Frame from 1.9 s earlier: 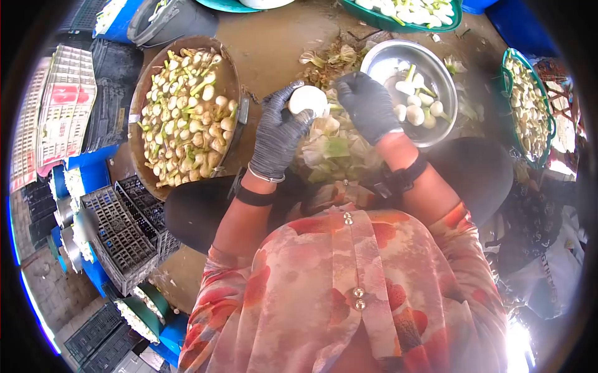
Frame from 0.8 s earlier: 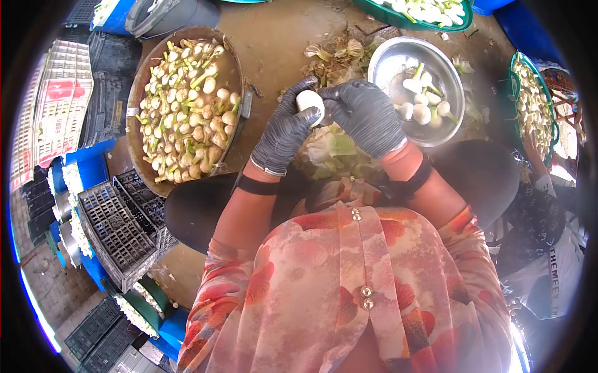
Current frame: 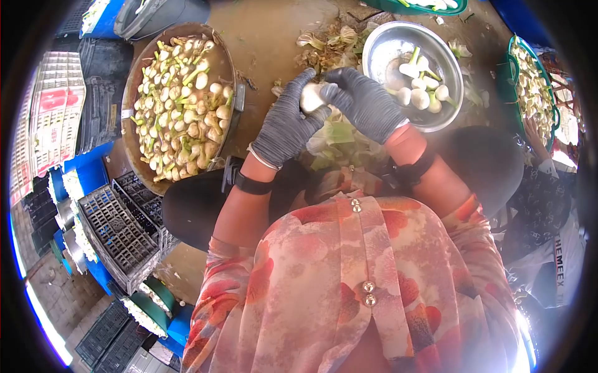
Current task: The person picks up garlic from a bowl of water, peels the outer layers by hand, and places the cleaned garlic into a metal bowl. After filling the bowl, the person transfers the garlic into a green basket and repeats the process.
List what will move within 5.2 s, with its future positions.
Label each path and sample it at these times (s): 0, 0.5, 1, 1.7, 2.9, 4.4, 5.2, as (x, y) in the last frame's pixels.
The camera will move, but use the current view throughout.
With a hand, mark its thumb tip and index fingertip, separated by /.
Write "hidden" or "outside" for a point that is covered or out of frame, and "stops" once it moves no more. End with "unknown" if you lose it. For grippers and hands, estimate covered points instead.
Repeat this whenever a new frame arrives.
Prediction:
garlic bulb with green stem: (313, 97) (302, 90) (315, 93) (310, 82) hidden (402, 79) (402, 79)
left hand: (327, 112)/(311, 76) (317, 105)/(302, 66) (317, 107)/(304, 77) (313, 93)/(318, 73) (289, 49)/(289, 43) (312, 97)/(303, 70) (317, 108)/(314, 76)
right hand: (327, 91)/(335, 90) (329, 108)/(335, 108) (330, 87)/(329, 72) (372, 60)/(365, 61) (328, 131)/(327, 123) (346, 70)/(348, 67) (322, 92)/(329, 88)

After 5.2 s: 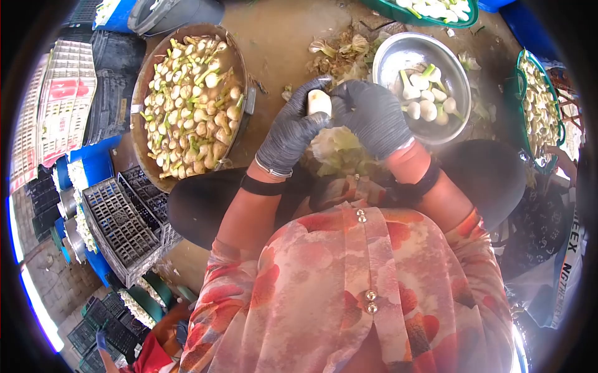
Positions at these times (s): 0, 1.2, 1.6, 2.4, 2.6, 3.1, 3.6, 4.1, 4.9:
small garlic bulb with stem: (319, 103) (316, 97) (322, 101) (317, 101) (326, 106) (327, 100) (295, 86) hidden hidden
left hand: (327, 117)/(325, 85) (331, 112)/(318, 79) (331, 110)/(321, 77) (320, 118)/(320, 80) (327, 125)/(330, 84) (330, 114)/(322, 74) (286, 79)/(299, 76) (297, 4)/outside (218, 59)/(224, 62)
right hand: (333, 101)/(339, 98) (346, 91)/(350, 88) (337, 98)/(343, 96) (334, 100)/(339, 95) (338, 97)/(343, 98) (340, 89)/(344, 96) (333, 168)/(326, 160) (333, 131)/(337, 131) (309, 103)/(308, 90)

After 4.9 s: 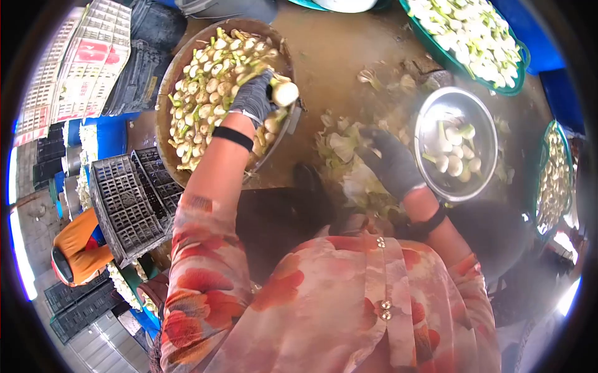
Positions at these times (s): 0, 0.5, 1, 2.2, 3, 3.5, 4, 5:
garlic bulb with green stem: (284, 93) (351, 125) (357, 127) (361, 139) (371, 139) (341, 119) (402, 123) (460, 120)
left hand: (274, 71)/(278, 74) (356, 150)/(348, 123) (372, 160)/(366, 137) (386, 176)/(387, 154) (389, 176)/(393, 141) (338, 121)/(357, 125) (423, 142)/(418, 130) (278, 83)/(274, 75)
right hand: (362, 152)/(363, 136) (376, 160)/(381, 146) (385, 161)/(392, 156) (394, 164)/(397, 158) (390, 171)/(384, 161) (398, 168)/(406, 160) (371, 187)/(378, 177) (372, 167)/(371, 161)

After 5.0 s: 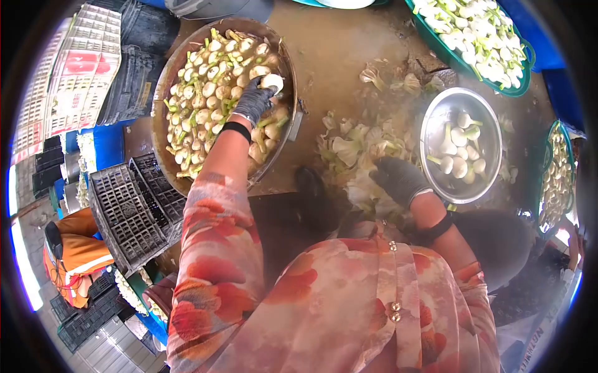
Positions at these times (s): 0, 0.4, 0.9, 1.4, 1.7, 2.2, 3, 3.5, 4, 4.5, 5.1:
garlic bulb with short stem: (271, 84) (336, 110) (359, 127) (356, 136) (358, 144) (359, 143) (366, 133) (415, 134) (458, 138) stops
large garlic bulb with stem: hidden hidden hidden hidden hidden hidden hidden hidden (268, 72) (309, 63) (379, 159)
left hand: (277, 87)/(273, 78) (359, 141)/(353, 115) (396, 188)/(394, 155) (385, 184)/(389, 150) (393, 198)/(392, 157) (387, 195)/(389, 153) (384, 169)/(384, 149) (427, 122)/(429, 115) (281, 83)/(277, 80) (312, 105)/(306, 102) (373, 163)/(372, 147)
right hand: (378, 175)/(376, 168) (396, 149)/(399, 142) (414, 166)/(413, 163) (424, 173)/(425, 155) (402, 180)/(405, 171) (398, 180)/(404, 173) (402, 168)/(406, 152) (380, 204)/(377, 201) (372, 187)/(380, 188) (372, 157)/(382, 132) (374, 180)/(396, 137)

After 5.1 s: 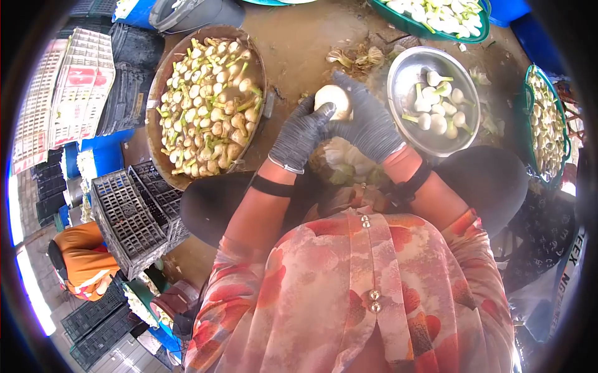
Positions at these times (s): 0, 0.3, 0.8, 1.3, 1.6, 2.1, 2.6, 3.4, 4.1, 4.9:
large garlic bulb with stem: (332, 102) (328, 97) (327, 100) (326, 108) (336, 118) (341, 112) (321, 114) (313, 109) (331, 111) (426, 82)
left hand: (326, 105)/(327, 97) (329, 104)/(324, 88) (326, 103)/(327, 83) (328, 109)/(336, 96) (346, 139)/(345, 97) (345, 133)/(338, 90) (306, 96)/(322, 91) (295, 92)/(308, 92) (319, 76)/(337, 90) (388, 77)/(380, 45)
right hand: (329, 119)/(340, 77) (356, 98)/(359, 91) (368, 91)/(369, 95) (349, 108)/(351, 99) (355, 103)/(360, 105) (350, 105)/(357, 107) (346, 107)/(341, 122) (350, 111)/(353, 104) (350, 101)/(346, 79) (375, 109)/(371, 103)

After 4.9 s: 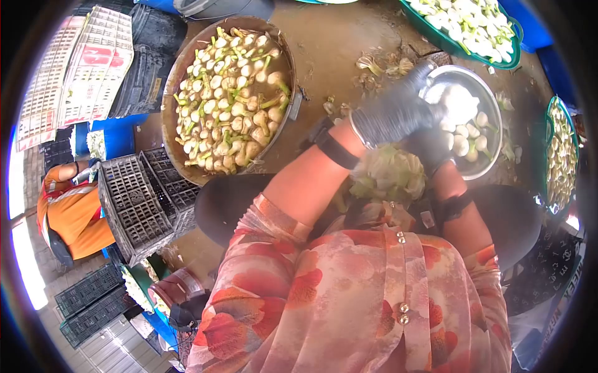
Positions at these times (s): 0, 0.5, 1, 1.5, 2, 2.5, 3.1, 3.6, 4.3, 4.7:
large garlic bulb with stem: hidden hidden (309, 56) (369, 105) (375, 109) (367, 110) (377, 118) (375, 115) (435, 94) (430, 99)
left hand: (433, 103)/(426, 65) (278, 68)/(277, 75) (308, 56)/(316, 54) (385, 119)/(374, 91) (399, 128)/(387, 97) (383, 121)/(385, 105) (394, 146)/(390, 112) (387, 136)/(380, 100) (401, 67)/(396, 62) (285, 88)/(283, 85)
right hand: (405, 126)/(402, 119) (383, 130)/(385, 131) (384, 109)/(386, 109) (411, 120)/(413, 116) (412, 116)/(410, 117) (397, 122)/(399, 115) (403, 119)/(409, 119) (393, 129)/(398, 128) (373, 169)/(370, 166) (375, 156)/(375, 154)

